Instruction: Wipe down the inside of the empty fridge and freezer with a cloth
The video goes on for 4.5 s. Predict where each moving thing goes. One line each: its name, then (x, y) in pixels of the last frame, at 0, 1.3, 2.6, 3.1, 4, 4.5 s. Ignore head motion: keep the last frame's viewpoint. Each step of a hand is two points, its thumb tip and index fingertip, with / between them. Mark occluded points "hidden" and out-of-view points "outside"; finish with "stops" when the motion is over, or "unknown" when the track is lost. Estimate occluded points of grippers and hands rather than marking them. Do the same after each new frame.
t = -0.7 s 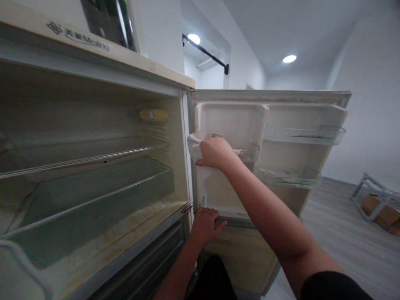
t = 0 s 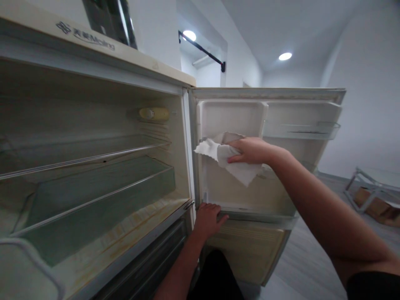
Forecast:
white cloth: (226, 157) (215, 147) (242, 80) (217, 125) (220, 131) (239, 130)
right hand: (229, 161)/(231, 153) (233, 148)/(229, 146) (226, 103)/(237, 61) (219, 142)/(211, 123) (236, 141)/(213, 130) (245, 130)/(236, 124)

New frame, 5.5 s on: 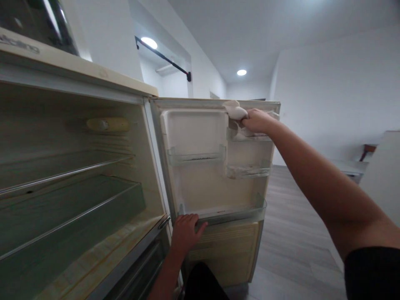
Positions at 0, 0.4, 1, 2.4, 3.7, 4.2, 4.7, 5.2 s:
white cloth: (236, 116) (241, 123) hidden (243, 146) (260, 137) (235, 139) (241, 128) (241, 153)
left hand: (205, 223)/(197, 227) (204, 225)/(196, 229) (197, 234)/(188, 235) (200, 230)/(191, 233) (203, 228)/(194, 231) (206, 224)/(197, 228) (200, 231)/(190, 233) (194, 236)/(187, 234)
right hand: (240, 123)/(239, 123) (243, 131)/(247, 130) unknown

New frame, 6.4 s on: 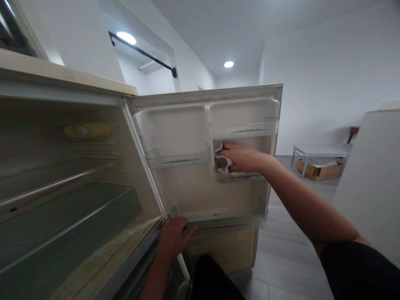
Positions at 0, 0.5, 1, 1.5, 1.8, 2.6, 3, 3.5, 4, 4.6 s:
white cloth: (223, 162) (238, 166) (237, 168) (223, 170) (241, 167) (224, 183) (236, 175) (243, 175) stops
right hand: (231, 168)/(224, 155) (242, 166)/(241, 163) (245, 169)/(242, 166) (221, 187)/(209, 173) (238, 180)/(233, 174) (226, 198)/(209, 191) (238, 180)/(227, 173) (245, 178)/(238, 166) (242, 180)/(238, 165) (240, 183)/(239, 166)

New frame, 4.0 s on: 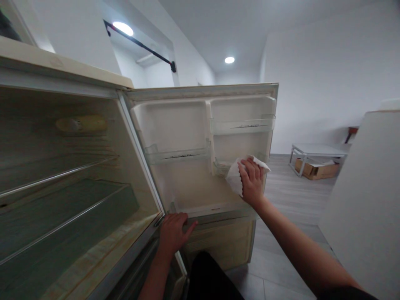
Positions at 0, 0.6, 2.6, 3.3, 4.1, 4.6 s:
white cloth: (241, 174) (243, 176) (234, 200) (238, 205) (266, 172) (256, 182)
right hand: (241, 178)/(238, 163) (239, 181)/(238, 164) (259, 174)/(249, 173) (259, 182)/(258, 173) (238, 173)/(242, 151) (213, 174)/(208, 161)

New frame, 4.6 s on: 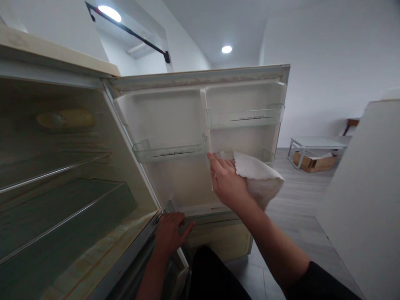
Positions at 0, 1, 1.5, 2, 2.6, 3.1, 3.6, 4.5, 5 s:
white cloth: (258, 178) (275, 174) (273, 194) (268, 191) (263, 188) (212, 213) (169, 216) (195, 196) (185, 191)
upper fridge door with clear racks: (206, 147) (203, 150) (205, 149) (203, 148) (206, 146) (208, 147) (214, 146) (219, 146) (217, 145)
left hand: (192, 222)/(183, 225) (193, 222)/(184, 225) (194, 221)/(184, 224) (195, 218)/(187, 223) (197, 218)/(187, 222) (193, 221)/(185, 225) (188, 225)/(187, 214) (196, 223)/(186, 225) (196, 223)/(187, 224)
right hand: (212, 171)/(206, 157) (282, 170)/(290, 156) (274, 178)/(274, 168) unknown

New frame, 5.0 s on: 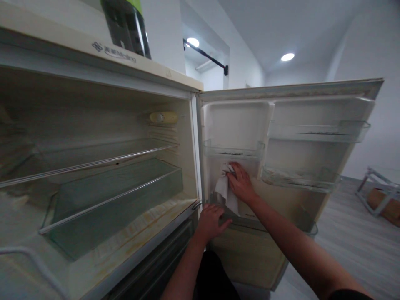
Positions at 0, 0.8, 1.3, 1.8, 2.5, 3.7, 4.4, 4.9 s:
white cloth: (227, 188) (214, 178) (226, 179) (222, 181) (221, 191) (277, 198) (214, 188) (227, 208)
right hand: (231, 179)/(226, 175) (215, 174)/(210, 164) (229, 178)/(238, 162) (224, 187)/(220, 168) (228, 196)/(218, 181) (285, 196)/(282, 187) (218, 184)/(215, 181) (227, 214)/(228, 212)

